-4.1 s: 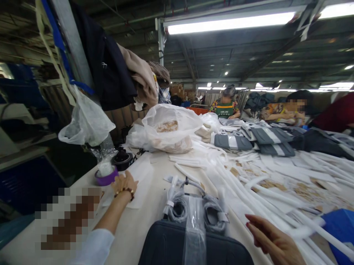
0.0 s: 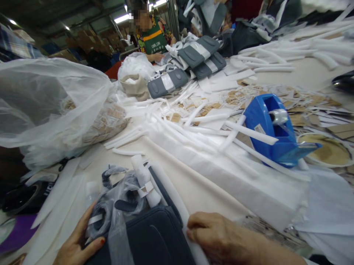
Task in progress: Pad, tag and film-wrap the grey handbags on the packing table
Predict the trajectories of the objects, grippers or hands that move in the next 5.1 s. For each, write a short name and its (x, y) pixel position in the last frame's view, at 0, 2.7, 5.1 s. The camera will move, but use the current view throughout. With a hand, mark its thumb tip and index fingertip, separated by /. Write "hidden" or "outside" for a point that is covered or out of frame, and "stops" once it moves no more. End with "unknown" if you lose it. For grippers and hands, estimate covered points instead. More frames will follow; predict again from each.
grey handbag with film band: (138, 230) (141, 191) hidden
white foam strip: hidden (49, 215) (108, 218)
left hand: (98, 229)/(93, 205) (63, 219)/(51, 218) (110, 227)/(111, 232)
right hand: (199, 236)/(191, 245) (102, 261)/(112, 242) unknown

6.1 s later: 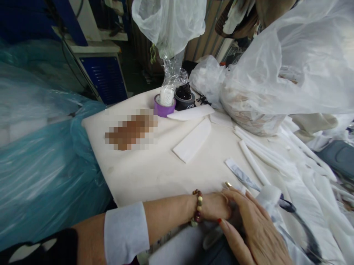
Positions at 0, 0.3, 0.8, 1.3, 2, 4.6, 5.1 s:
grey handbag with film band: (260, 243) (255, 239) (249, 240) (242, 256) outside outside outside
white foam strip: (204, 222) (184, 239) (199, 225) (207, 229) (219, 213) hidden hidden
right hand: (225, 220)/(223, 199) (222, 220)/(212, 204) (220, 219)/(212, 206) (220, 217)/(207, 205) (221, 217)/(207, 215) outside outside

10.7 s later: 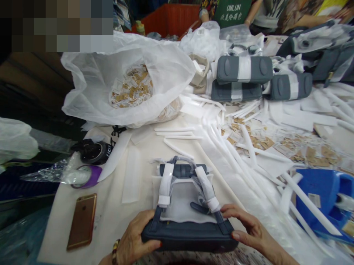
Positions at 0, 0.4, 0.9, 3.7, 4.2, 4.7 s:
grey handbag with gold clasp: (187, 210) (187, 210) (187, 212) (191, 222) (190, 227) (192, 228)
left hand: (159, 243)/(160, 215) (161, 235)/(163, 223) (164, 224)/(163, 223) (167, 191)/(166, 190) (196, 206)/(192, 205) (194, 201)/(191, 192)
right hand: (234, 236)/(223, 220) (224, 249)/(219, 221) (217, 228)/(213, 224) (210, 223)/(205, 211) (210, 217)/(206, 206) (211, 221)/(209, 209)

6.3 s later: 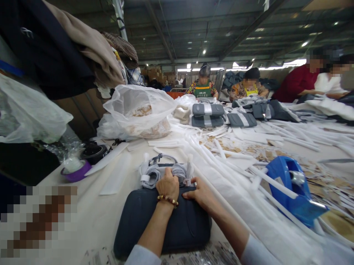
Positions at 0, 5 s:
grey handbag with gold clasp: (165, 210) (170, 183)
left hand: (172, 174)/(171, 171) (174, 164)/(176, 168)
right hand: (185, 196)/(189, 185) (178, 150)/(177, 155)

